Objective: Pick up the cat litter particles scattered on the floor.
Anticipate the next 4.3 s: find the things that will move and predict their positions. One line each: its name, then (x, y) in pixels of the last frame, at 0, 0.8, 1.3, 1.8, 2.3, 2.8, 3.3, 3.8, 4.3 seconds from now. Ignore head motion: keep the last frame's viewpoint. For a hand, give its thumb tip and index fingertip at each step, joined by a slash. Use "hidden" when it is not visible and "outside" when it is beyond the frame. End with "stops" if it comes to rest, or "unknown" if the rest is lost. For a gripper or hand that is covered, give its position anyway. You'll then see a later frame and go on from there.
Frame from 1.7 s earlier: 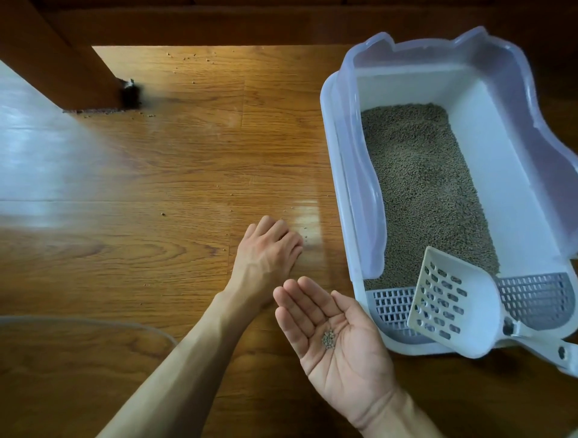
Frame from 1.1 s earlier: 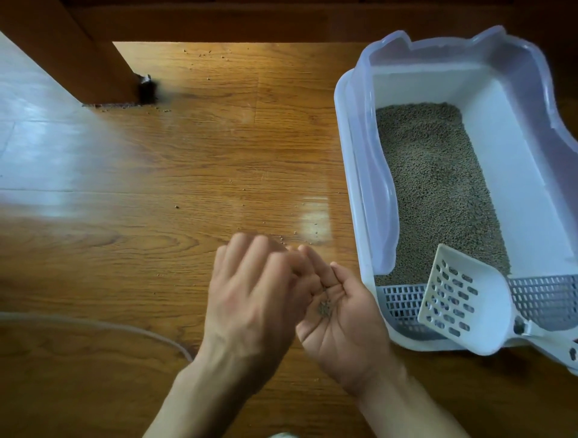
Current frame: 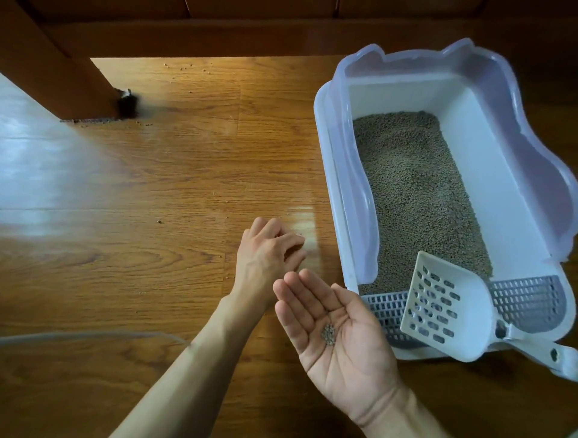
small pile of gray cat litter granules: (329, 335) (319, 326) (324, 326) (332, 331) (319, 330) (323, 329) (329, 340) (328, 337) (320, 336)
left hand: (304, 248)/(298, 243) (275, 263)/(273, 271) (258, 225)/(265, 226) (278, 241)/(276, 247) (257, 265)/(258, 266) (253, 267)/(258, 271) (279, 261)/(266, 243) (268, 244)/(260, 253) (276, 284)/(273, 296)

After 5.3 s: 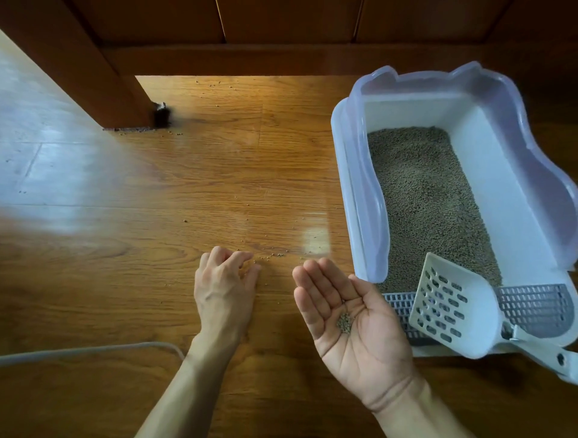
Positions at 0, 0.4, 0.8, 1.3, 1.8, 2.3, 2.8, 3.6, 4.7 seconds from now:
small pile of gray cat litter granules: (345, 322) (341, 324) (343, 324) (340, 325) (328, 327) (340, 316) (342, 319) (341, 319) hidden
left hand: (256, 262)/(250, 254) (251, 260)/(247, 264) (273, 248)/(270, 254) (277, 244)/(271, 251) (312, 283)/(311, 291) (269, 237)/(272, 238) (272, 253)/(271, 254) (272, 244)/(269, 250) (311, 322)/(313, 315)
right hand: (340, 278)/(300, 269) (335, 279)/(298, 272) (339, 280)/(305, 272) (339, 280)/(305, 274) (332, 277)/(304, 276) (337, 273)/(300, 266) (334, 275)/(297, 268) (332, 275)/(295, 266) (318, 271)/(292, 273)

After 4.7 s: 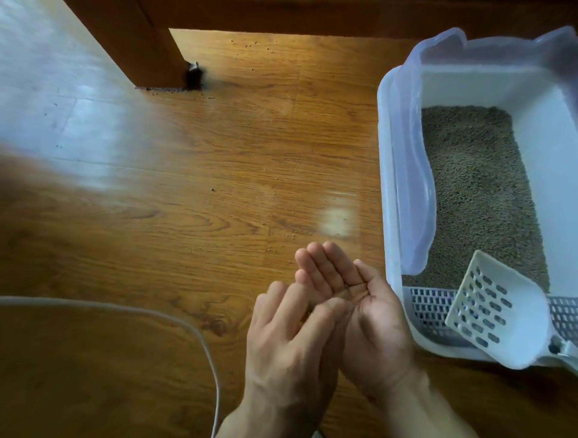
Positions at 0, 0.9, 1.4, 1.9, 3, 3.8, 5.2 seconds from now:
small pile of gray cat litter granules: hidden (392, 330) (376, 322) (380, 313) (382, 318) stops
left hand: (341, 308)/(344, 302) (300, 286)/(297, 282) (295, 280)/(297, 294) (300, 269)/(297, 256) (293, 246)/(288, 250) (306, 239)/(307, 247) (311, 229)/(308, 234)
right hand: (351, 256)/(324, 255) (393, 282)/(356, 258) (374, 282)/(337, 261) (376, 269)/(339, 246) (377, 271)/(338, 248) (380, 276)/(343, 257) (380, 268)/(339, 245)

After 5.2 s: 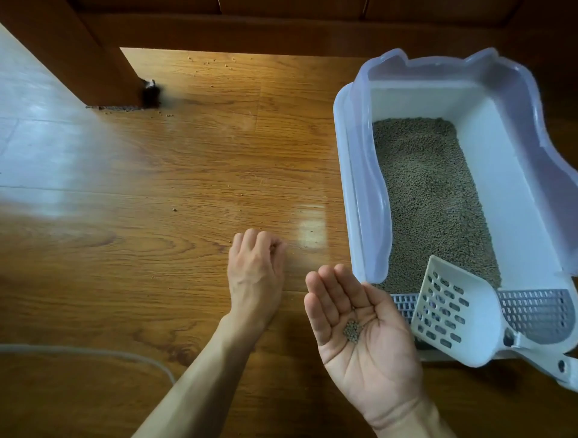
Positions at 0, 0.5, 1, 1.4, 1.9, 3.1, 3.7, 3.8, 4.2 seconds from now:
left hand: (278, 244)/(275, 250) (292, 247)/(285, 255) (301, 239)/(295, 247) (269, 236)/(271, 243) (323, 317)/(328, 315) (252, 250)/(248, 255) (260, 243)/(256, 247) (262, 243)/(255, 247) (264, 236)/(257, 239)
right hand: (345, 279)/(303, 261) (347, 283)/(302, 264) (345, 284)/(302, 265) (349, 285)/(311, 275) (340, 279)/(305, 268) (341, 278)/(298, 261) (350, 281)/(317, 272) (345, 279)/(309, 268) (348, 279)/(311, 269)

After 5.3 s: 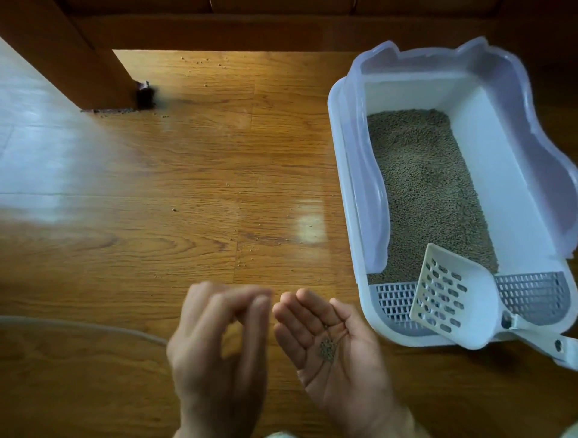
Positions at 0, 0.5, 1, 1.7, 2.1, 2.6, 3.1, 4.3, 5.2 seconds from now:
small pile of gray cat litter granules: (327, 349) (352, 355) (350, 347) (343, 339) (342, 339) (344, 338) (342, 339) (333, 330) (336, 311)
right hand: (329, 297)/(298, 302) (351, 297)/(307, 276) (345, 291)/(301, 270) (339, 292)/(302, 284) (338, 293)/(296, 277) (344, 291)/(311, 287) (339, 293)/(298, 277) (337, 277)/(306, 280) (338, 267)/(303, 263)

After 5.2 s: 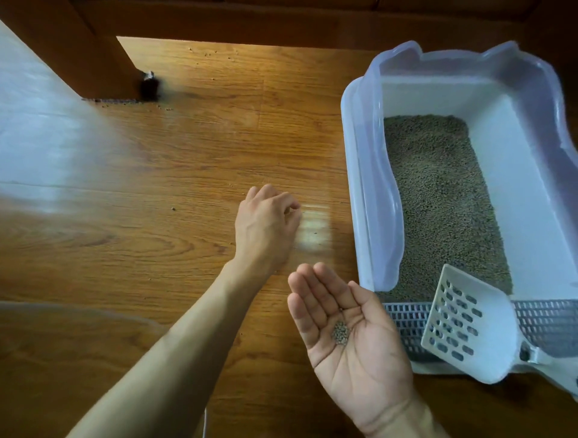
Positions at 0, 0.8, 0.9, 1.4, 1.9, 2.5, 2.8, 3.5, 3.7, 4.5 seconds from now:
small pile of gray cat litter granules: (340, 332) (340, 321) (341, 320) hidden hidden (345, 318) (341, 317) (345, 323) (345, 324) (330, 321)
left hand: (299, 209)/(297, 209) (273, 200)/(272, 222) (268, 201)/(263, 234) (350, 287)/(344, 293) (365, 313)/(354, 314) (207, 246)/(214, 249) (223, 231)/(221, 222) (244, 205)/(240, 210) (242, 207)/(241, 208) (257, 245)/(258, 275)
right hand: (345, 283)/(307, 278) (342, 265)/(308, 264) (345, 264)/(308, 262) (346, 250)/(304, 237) (350, 253)/(318, 244) (350, 258)/(312, 255) (347, 260)/(308, 257) (357, 272)/(308, 252) (357, 263)/(309, 240) (334, 261)/(296, 267)

